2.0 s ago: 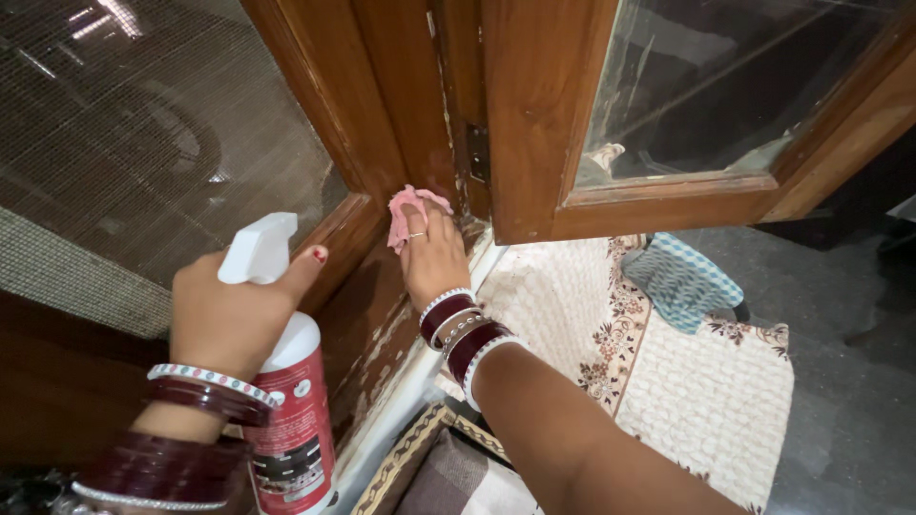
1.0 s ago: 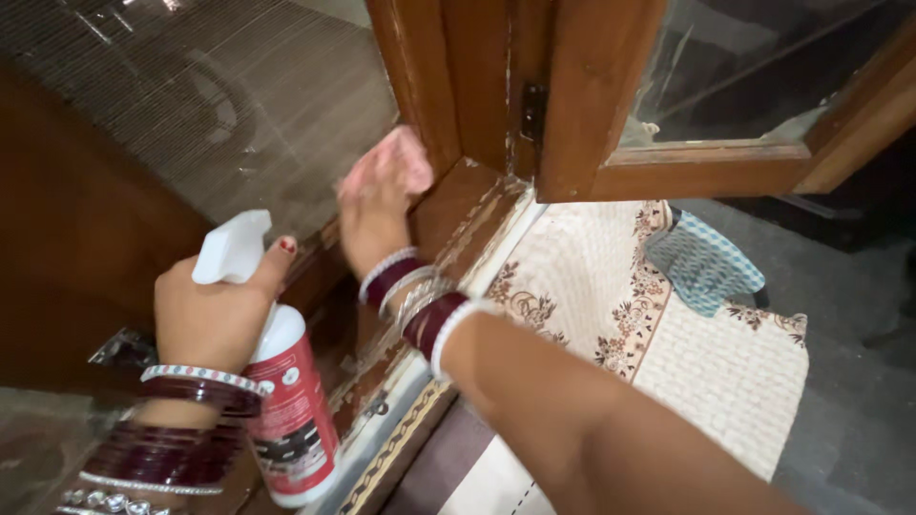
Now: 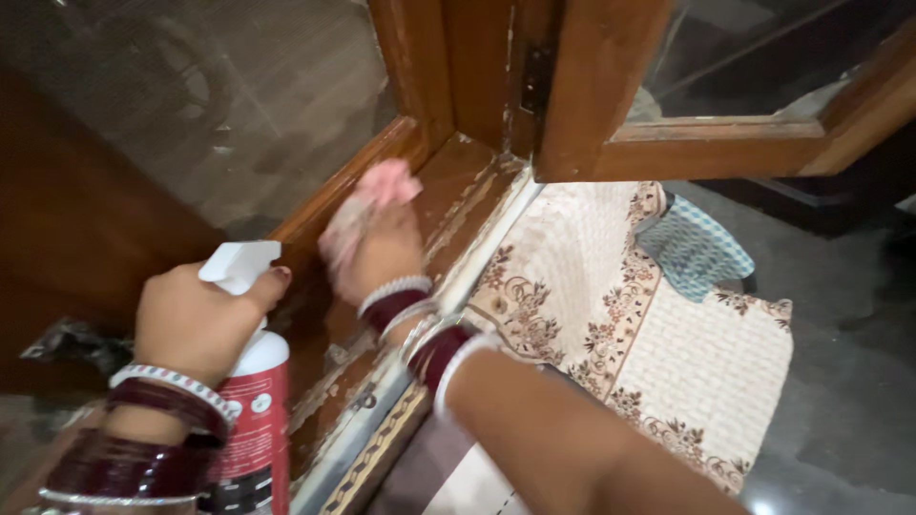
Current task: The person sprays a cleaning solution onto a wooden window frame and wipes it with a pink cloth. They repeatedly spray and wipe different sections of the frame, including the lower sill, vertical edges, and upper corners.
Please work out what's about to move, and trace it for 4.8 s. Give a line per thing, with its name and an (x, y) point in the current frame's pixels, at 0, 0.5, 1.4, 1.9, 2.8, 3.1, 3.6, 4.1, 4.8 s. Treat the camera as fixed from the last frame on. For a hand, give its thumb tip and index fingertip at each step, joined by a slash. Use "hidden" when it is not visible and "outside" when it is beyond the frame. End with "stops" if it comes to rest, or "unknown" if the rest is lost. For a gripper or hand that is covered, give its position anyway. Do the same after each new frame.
white spray bottle with red label: (250, 398) (315, 381) (293, 240) (271, 225) (277, 211) (299, 234) (218, 394) (206, 461) (187, 456)
pink cloth: (366, 207) (333, 275) (395, 203) (342, 262) (464, 151) (441, 180) (315, 286) (266, 243) (181, 204)
left hand: (280, 276)/(257, 287) (302, 281)/(299, 281) (277, 131)/(273, 114) (211, 118)/(188, 86) (223, 116)/(203, 90) (250, 130)/(226, 115) (171, 299)/(124, 244) (174, 334)/(140, 317) (145, 333)/(115, 311)
right hand: (348, 239)/(367, 226) (365, 256)/(353, 249) (397, 243)/(402, 203) (349, 246)/(361, 212) (440, 168)/(451, 132) (390, 223)/(398, 179) (310, 265)/(304, 268) (298, 198)/(254, 179) (210, 116)/(148, 58)

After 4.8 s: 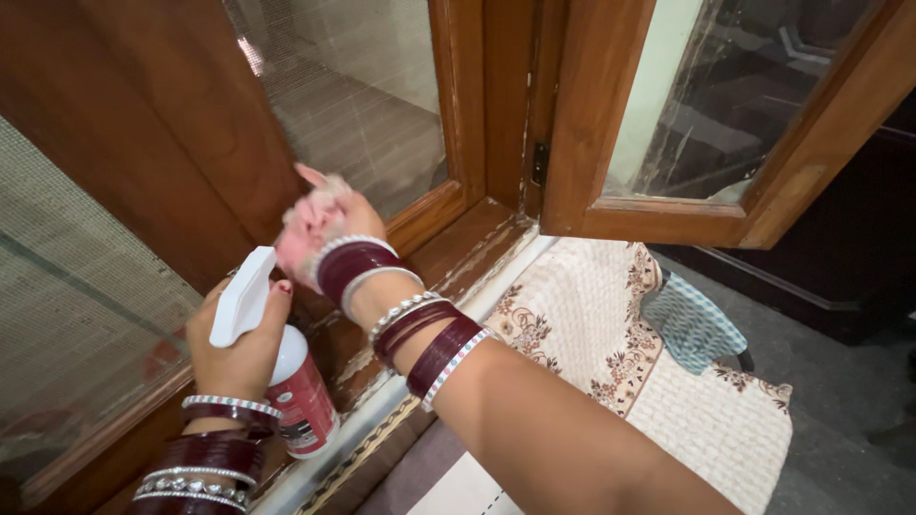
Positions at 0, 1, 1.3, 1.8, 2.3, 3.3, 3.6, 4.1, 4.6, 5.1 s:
white spray bottle with red label: (289, 369) (279, 352) (290, 359) (296, 359) (307, 314) hidden hidden hidden hidden hidden
pink cloth: (308, 229) (284, 189) (256, 141) (407, 255) (371, 240) hidden hidden hidden hidden hidden
left hand: (286, 288)/(269, 279) (258, 283)/(251, 270) (274, 284)/(269, 271) (282, 283)/(279, 271) (293, 235)/(277, 231) unknown
right hand: (334, 182)/(309, 153) (277, 242)/(290, 185) (268, 208)/(242, 155) (392, 285)/(389, 254) (360, 250)/(360, 249) unknown

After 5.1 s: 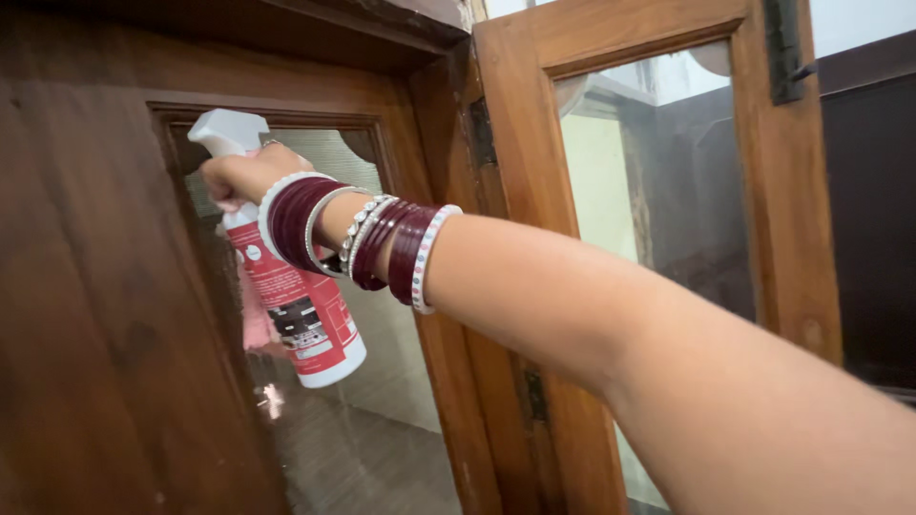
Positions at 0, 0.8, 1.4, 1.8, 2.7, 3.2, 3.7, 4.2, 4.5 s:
white spray bottle with red label: (279, 265) (275, 214) (214, 287) (251, 312) (148, 316) (123, 320) (171, 320) (259, 329) (314, 327)
pink cloth: (252, 300) (239, 105) (367, 164) (306, 182) (268, 137) (173, 113) (372, 130) (353, 135) (379, 144)
left hand: (308, 233)/(300, 220) (207, 91)/(224, 102) (235, 153)/(234, 163) (259, 148)/(255, 162) (134, 154)/(138, 148) (135, 143)/(147, 151) (185, 155)/(191, 161) (275, 193)/(277, 210) (323, 194)/(343, 198)
right hand: (227, 192)/(245, 207) (238, 85)/(235, 85) (328, 80)/(317, 105) (347, 119)/(320, 117) (217, 150)/(234, 170) (173, 175)/(179, 169) (341, 182)/(338, 156) (329, 167)/(343, 155) (356, 181)/(360, 166)

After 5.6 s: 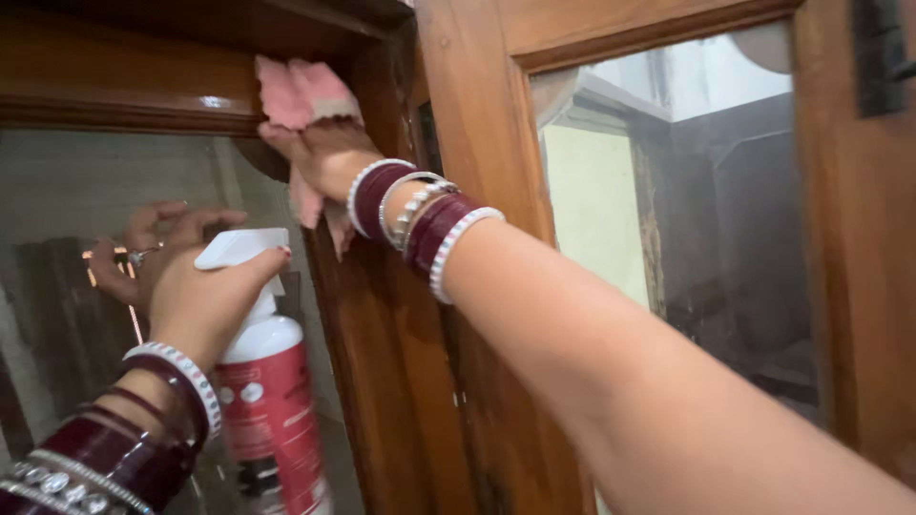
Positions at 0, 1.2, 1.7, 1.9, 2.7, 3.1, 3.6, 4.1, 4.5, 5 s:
white spray bottle with red label: (266, 393) outside outside outside outside outside (160, 422) (264, 359) (266, 334) (254, 340)
pink cloth: (308, 114) (36, 85) outside (19, 499) (165, 170) (117, 197) (310, 162) (342, 214) (345, 223) (344, 226)
left hand: (276, 254)/(263, 248) outside outside outside outside outside (152, 250)/(153, 252) (245, 207)/(251, 217) (255, 182)/(262, 193) (238, 182)/(245, 185)
right hand: (273, 146)/(283, 145) outside outside outside (115, 204)/(154, 197) (145, 256)/(150, 228) (306, 212)/(315, 147) (346, 304)/(349, 262) (350, 299)/(344, 262) (320, 235)/(335, 232)

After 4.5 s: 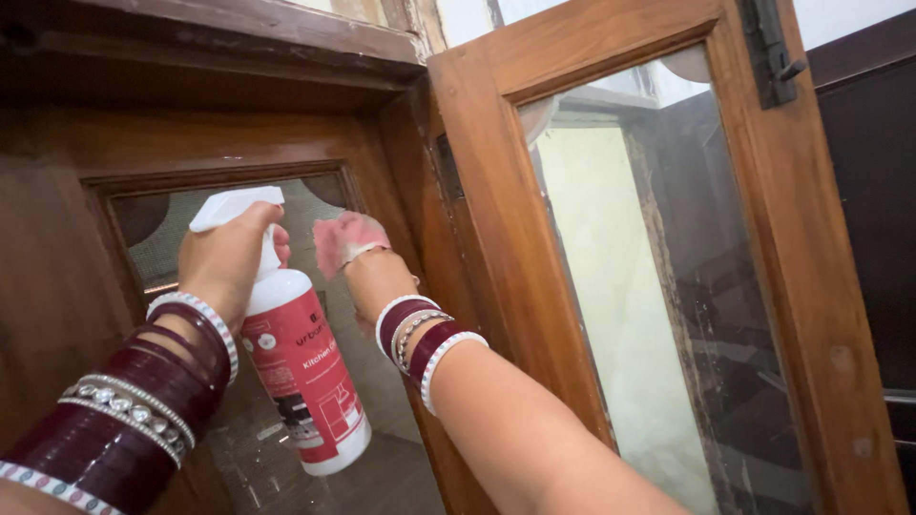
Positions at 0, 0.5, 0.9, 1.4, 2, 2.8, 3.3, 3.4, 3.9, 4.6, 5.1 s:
white spray bottle with red label: (291, 332) (282, 339) (210, 366) (118, 394) (101, 407) (115, 487) (166, 443) (169, 436) (169, 439) (165, 432) (170, 425)
pink cloth: (348, 240) (346, 242) (343, 237) (354, 233) (355, 234) (351, 236) (299, 282) (249, 308) (331, 206) (233, 345) (256, 224)
left hand: (271, 214)/(277, 222) (259, 215)/(263, 218) (188, 226)/(195, 227) (88, 242)/(99, 245) (85, 240)/(99, 247) (143, 309)/(151, 330) (136, 274)/(158, 294) (133, 274)/(167, 293) (127, 278)/(160, 297) (110, 281)/(150, 300) (123, 284)/(160, 304)
right hand: (358, 304)/(351, 274) (327, 251)/(340, 248) (323, 251)/(322, 257) (334, 232)/(336, 242) (348, 224)/(341, 238) (336, 226)/(333, 242) (279, 290)/(278, 278) (244, 333)/(240, 321) (305, 225)/(303, 229) (233, 371)/(223, 343) (255, 249)/(251, 225)

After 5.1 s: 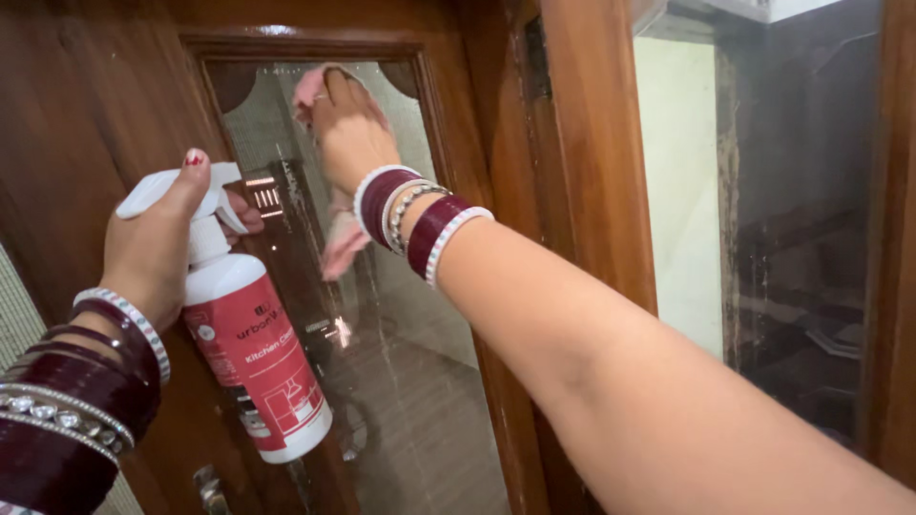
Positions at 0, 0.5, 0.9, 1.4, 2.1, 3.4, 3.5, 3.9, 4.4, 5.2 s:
white spray bottle with red label: (240, 315) (250, 309) (257, 321) (263, 320) (298, 340) (351, 348) (352, 352) (340, 363) (235, 368) (184, 388)
pink cloth: (323, 114) (354, 351) (317, 204) (419, 246) (435, 270) (444, 293) (432, 213) (393, 95) (319, 61) (418, 14)
left hand: (194, 160)/(229, 188) (206, 154)/(223, 177) (225, 171)/(238, 191) (243, 174)/(257, 204) (303, 206)/(310, 234) (364, 232)/(358, 217) (365, 240)/(358, 217) (352, 250)/(350, 240) (236, 219)/(244, 204) (195, 257)/(213, 237)
right hand: (320, 144)/(318, 115) (368, 370)/(355, 354) (312, 253)/(313, 249) (389, 276)/(389, 251) (409, 319)/(420, 292) (447, 325)/(430, 295) (433, 255)/(426, 236) (370, 139)/(375, 127) (252, 87)/(248, 65) (343, 62)/(353, 31)

